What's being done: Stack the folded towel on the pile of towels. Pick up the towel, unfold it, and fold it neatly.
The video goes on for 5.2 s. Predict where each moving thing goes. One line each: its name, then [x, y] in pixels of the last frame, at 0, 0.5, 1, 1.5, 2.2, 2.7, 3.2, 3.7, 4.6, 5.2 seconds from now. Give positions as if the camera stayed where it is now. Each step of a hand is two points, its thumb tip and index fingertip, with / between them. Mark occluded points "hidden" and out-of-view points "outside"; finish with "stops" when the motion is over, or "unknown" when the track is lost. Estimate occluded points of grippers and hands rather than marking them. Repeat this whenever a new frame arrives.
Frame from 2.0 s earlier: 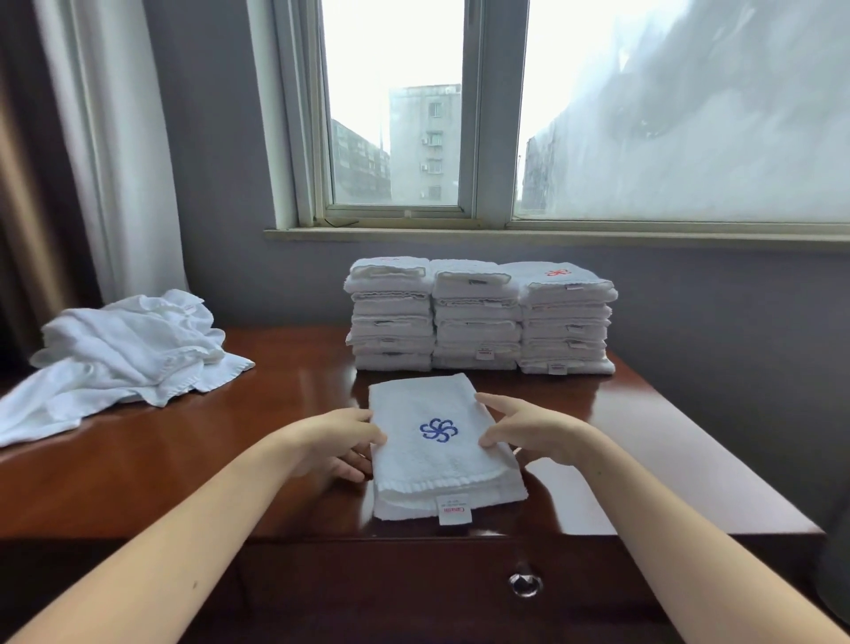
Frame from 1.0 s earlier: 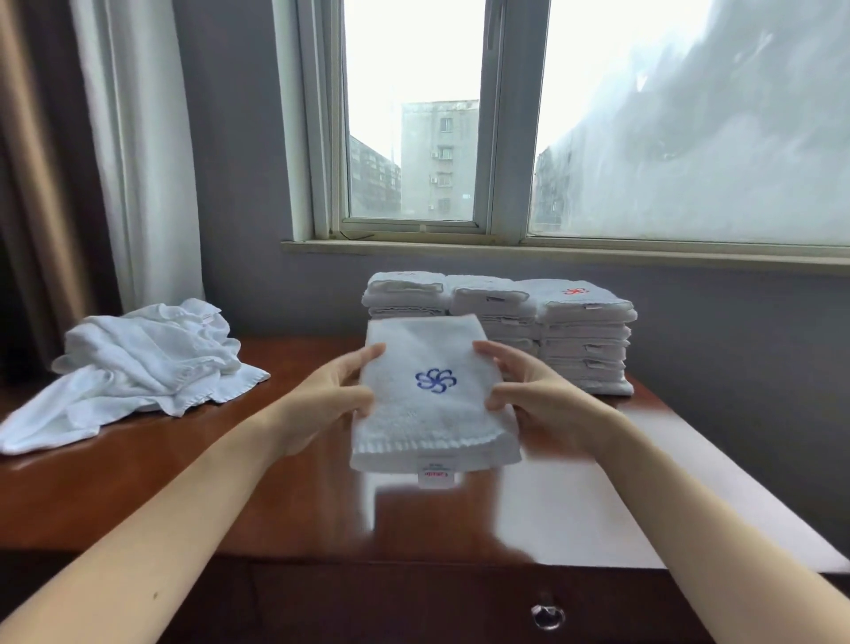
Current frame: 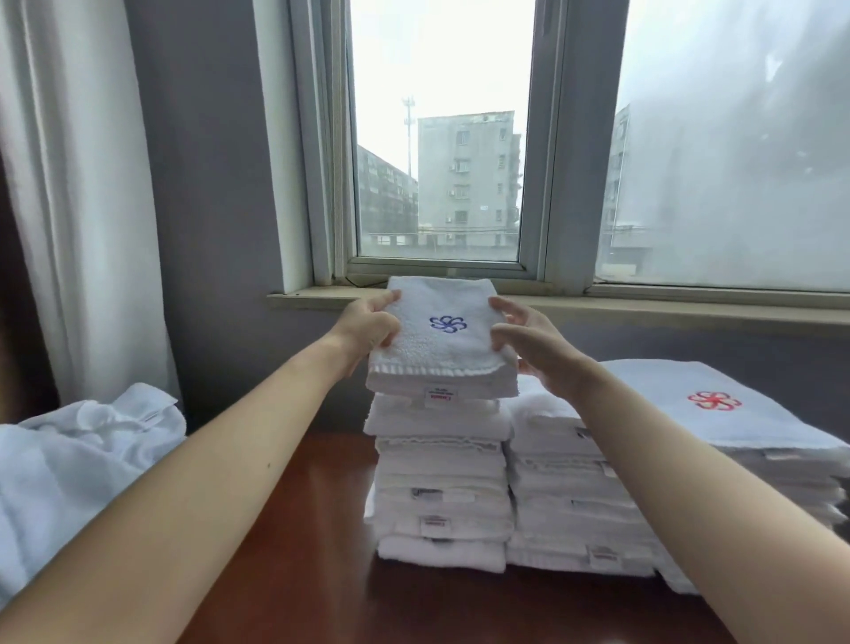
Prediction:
folded white towel with blue flower logo: [445, 332] [437, 353] stops
white towel with red logo: [60, 478] [60, 478] [60, 478] [60, 478] [76, 515] outside outside outside outside outside
left hand: [385, 341]/[401, 297] [383, 358]/[402, 366] [87, 535]/[101, 497] outside [4, 537]/[23, 501] outside outside outside [690, 631]/outside outside
right hand: [492, 345]/[483, 299] [489, 358]/[484, 364] [165, 497]/[145, 470] [43, 604]/[72, 524] [91, 508]/[116, 523] [439, 590]/[453, 599] outside outside outside outside

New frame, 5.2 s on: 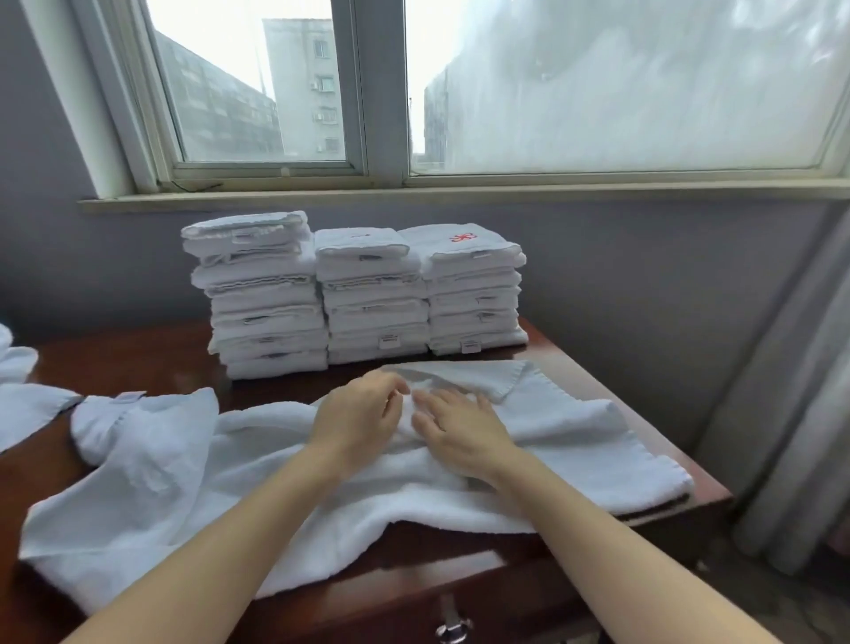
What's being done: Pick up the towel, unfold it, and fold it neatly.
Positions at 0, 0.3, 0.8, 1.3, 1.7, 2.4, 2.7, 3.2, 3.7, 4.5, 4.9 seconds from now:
white towel with red logo: [379, 475] [399, 493] [420, 481] [351, 505] [241, 530] [301, 517] [298, 503] [310, 513] [285, 510] [324, 468] [306, 420]
left hand: [395, 390]/[405, 388] [434, 404]/[444, 402] [291, 392]/[270, 363] [192, 423]/[178, 453] outside [113, 487]/[121, 457] [126, 478]/[78, 434] [108, 464]/[109, 458] [57, 391]/[61, 401] [79, 385]/[100, 381] [23, 321]/[27, 323]
right hand: [417, 413]/[414, 395] [456, 408]/[444, 384] [372, 383]/[355, 371] [221, 366]/[201, 365] outside [177, 460]/[170, 437] [177, 455]/[161, 411] [216, 431]/[210, 428] [207, 376]/[215, 379] [282, 356]/[299, 361] [252, 330]/[271, 330]

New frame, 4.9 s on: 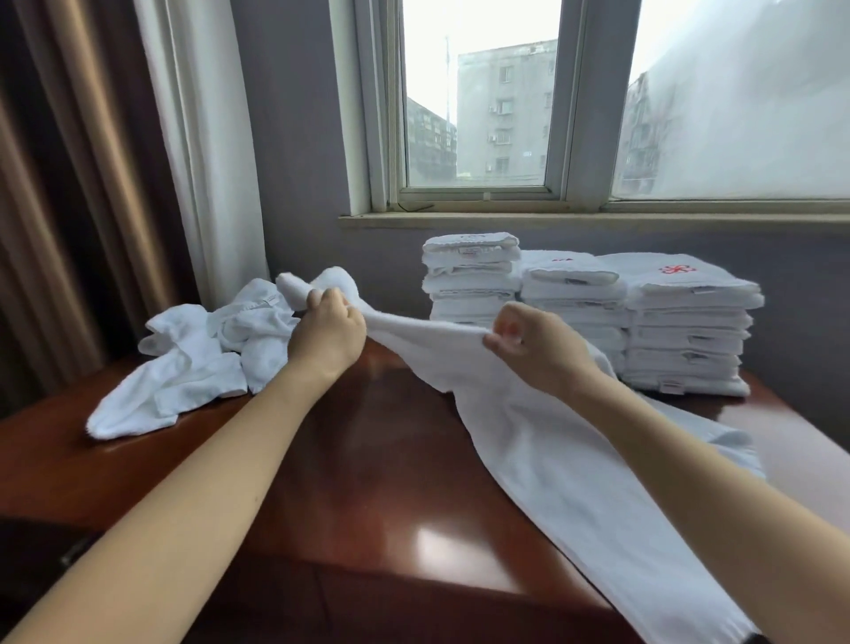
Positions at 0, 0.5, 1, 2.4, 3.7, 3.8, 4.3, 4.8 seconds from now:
white towel with red logo: [525, 418] [490, 438] [473, 428] [486, 429] [519, 455] [515, 453] [535, 457] [545, 451]
left hand: [342, 303]/[339, 305] [409, 395]/[411, 402] [575, 403]/[583, 366] [600, 424]/[601, 408] [645, 409]/[647, 415] [647, 413]/[640, 423] [677, 429]/[665, 433] [704, 442]/[694, 425]
right hand: [485, 334]/[499, 336] [511, 413]/[494, 413] [657, 429]/[641, 415] [657, 447]/[635, 427] [679, 435]/[669, 427] [661, 448]/[659, 430] [771, 449]/[769, 453] outside/[843, 423]

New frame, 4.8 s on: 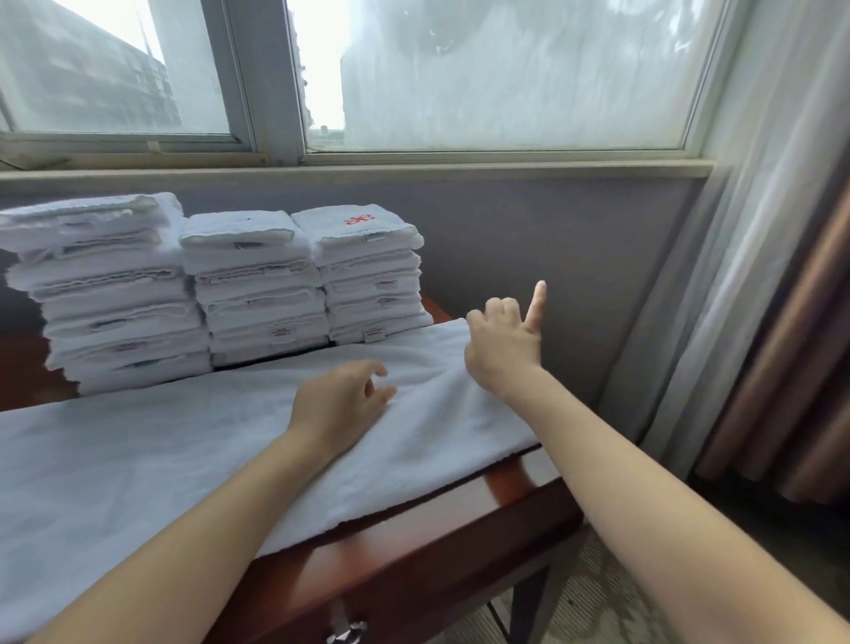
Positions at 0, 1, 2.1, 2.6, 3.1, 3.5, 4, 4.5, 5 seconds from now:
white towel with red logo: [239, 451] [269, 443] [268, 454] [204, 465] [157, 475] [143, 482] [152, 485] [219, 456] [172, 487]
left hand: [389, 381]/[383, 367] [456, 395]/[463, 381] [145, 476]/[153, 445] outside outside outside outside outside outside
right hand: [485, 335]/[479, 330] [533, 385]/[523, 368] [192, 476]/[185, 444] outside outside outside outside outside outside

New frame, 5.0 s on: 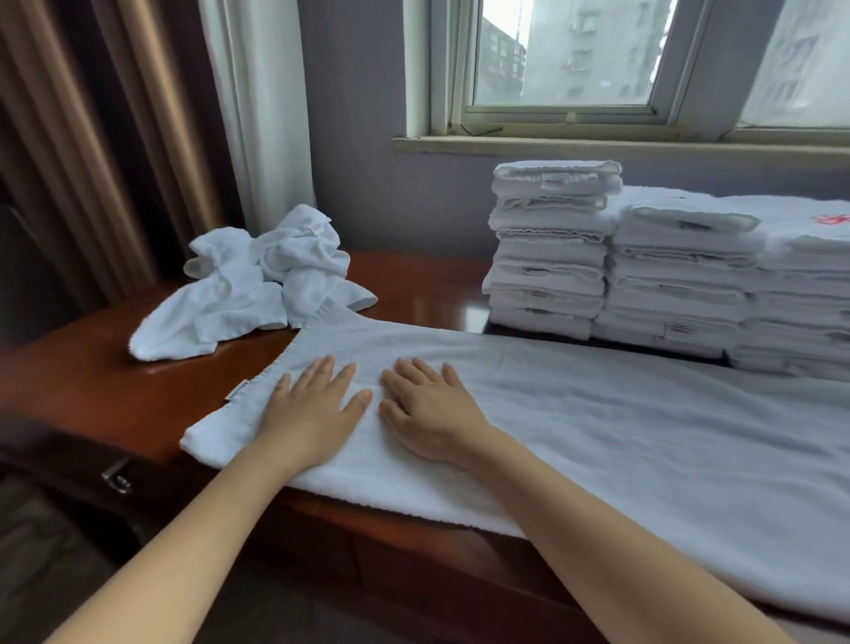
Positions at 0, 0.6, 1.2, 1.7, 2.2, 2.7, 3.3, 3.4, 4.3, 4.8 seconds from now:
white towel with red logo: [564, 432] [537, 447] [521, 446] [522, 440] [537, 453] [557, 460] [500, 438] [517, 439] [447, 433] [483, 457]
left hand: [364, 389]/[351, 355] [459, 341]/[452, 323] [439, 324]/[437, 328] [355, 324]/[357, 318] [259, 359]/[268, 356] [320, 400]/[316, 411] [317, 400]/[317, 372] [350, 392]/[359, 384] [588, 391]/[594, 393] [621, 397]/[619, 389]
right hand: [384, 397]/[385, 379] [518, 350]/[517, 341] [483, 337]/[473, 316] [467, 337]/[460, 329] [441, 382]/[422, 372] [448, 462]/[436, 462] [391, 436]/[382, 404] [424, 423]/[416, 390] [626, 382]/[597, 380] [774, 341]/[746, 344]

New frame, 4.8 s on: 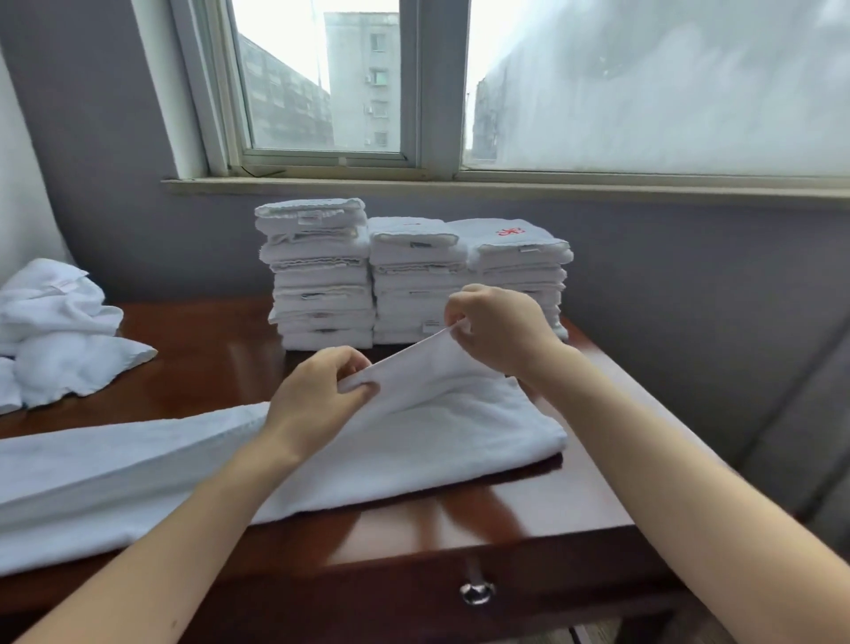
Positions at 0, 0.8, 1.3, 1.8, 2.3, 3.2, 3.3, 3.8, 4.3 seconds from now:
white towel with red logo: [252, 471] [274, 479] [318, 444] [298, 454] [85, 487] [70, 495] [69, 495] [269, 415] [269, 415]
left hand: [374, 385]/[368, 379] [462, 411]/[453, 377] [489, 416]/[478, 377] [519, 428]/[482, 371] [291, 291]/[355, 317] [221, 422]/[224, 366] [224, 398]/[231, 335] [285, 416]/[287, 386] [379, 392]/[374, 366]
right hand: [460, 319]/[448, 324] [501, 377]/[513, 363] [518, 360]/[519, 344] [510, 379]/[512, 345] [306, 337]/[343, 266] [319, 403]/[330, 380] [320, 396]/[331, 371] [321, 408]/[330, 386] [408, 388]/[415, 365]

